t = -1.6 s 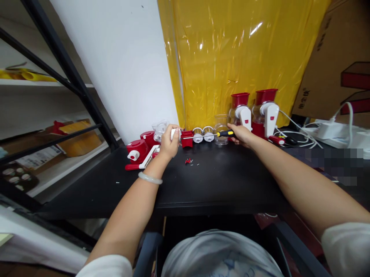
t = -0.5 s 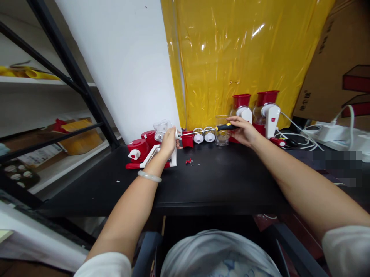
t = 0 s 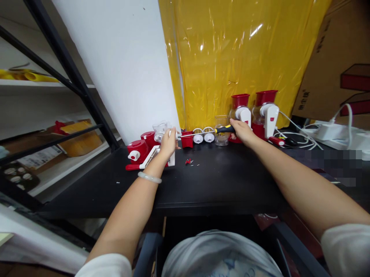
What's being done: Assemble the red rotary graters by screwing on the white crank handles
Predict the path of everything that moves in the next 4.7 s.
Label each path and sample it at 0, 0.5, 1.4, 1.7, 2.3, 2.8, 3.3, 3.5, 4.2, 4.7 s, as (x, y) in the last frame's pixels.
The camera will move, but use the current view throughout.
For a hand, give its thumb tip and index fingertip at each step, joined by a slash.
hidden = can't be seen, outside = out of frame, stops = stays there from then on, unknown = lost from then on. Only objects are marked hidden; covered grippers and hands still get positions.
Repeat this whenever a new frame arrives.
right hand: (227, 118)/(230, 129) (224, 119)/(227, 124) (231, 115)/(229, 123) (226, 118)/(228, 126) (227, 124)/(229, 120) (227, 117)/(228, 126) (225, 124)/(228, 123) (227, 127)/(229, 121) (225, 121)/(228, 125) (227, 127)/(228, 121)

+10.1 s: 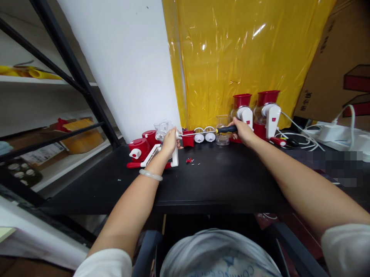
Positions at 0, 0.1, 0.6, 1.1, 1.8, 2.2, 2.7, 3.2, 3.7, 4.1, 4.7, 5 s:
right hand: (230, 117)/(229, 127) (228, 119)/(229, 128) (230, 122)/(231, 122) (228, 119)/(231, 121) (234, 122)/(234, 119) (230, 117)/(230, 123) (233, 124)/(233, 120) unknown

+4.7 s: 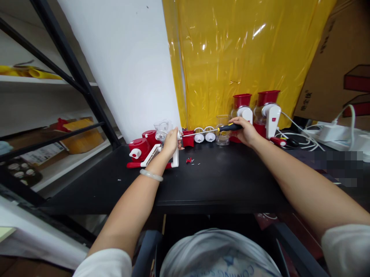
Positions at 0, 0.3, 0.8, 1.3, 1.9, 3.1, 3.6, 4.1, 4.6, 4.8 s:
right hand: (232, 121)/(232, 122) (228, 118)/(229, 126) (230, 121)/(233, 123) (233, 123)/(234, 122) (228, 120)/(232, 124) (234, 125)/(231, 133) (235, 129)/(233, 133) (232, 131)/(233, 130) (231, 130)/(232, 130) (231, 125)/(231, 134)

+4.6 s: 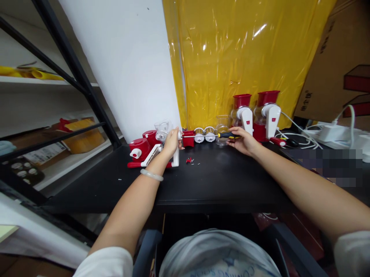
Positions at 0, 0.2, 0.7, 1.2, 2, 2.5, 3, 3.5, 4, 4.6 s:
right hand: (231, 130)/(232, 130) (231, 125)/(231, 134) (231, 126)/(230, 134) (230, 131)/(231, 131) (233, 125)/(234, 130) (233, 128)/(232, 131) (233, 127)/(232, 131) (233, 127)/(232, 131) (232, 125)/(232, 130) (231, 123)/(232, 130)

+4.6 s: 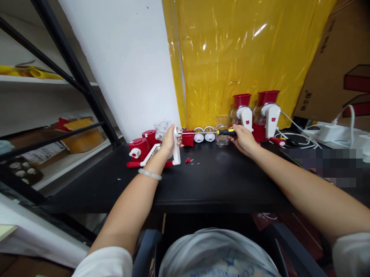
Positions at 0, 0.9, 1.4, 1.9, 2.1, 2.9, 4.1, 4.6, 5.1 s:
right hand: (231, 122)/(231, 129) (228, 123)/(231, 126) (229, 124)/(232, 125) (230, 125)/(233, 123) (229, 128)/(231, 124) (226, 129)/(227, 128) (229, 126)/(229, 128) (229, 128)/(229, 127) (227, 135)/(230, 126)

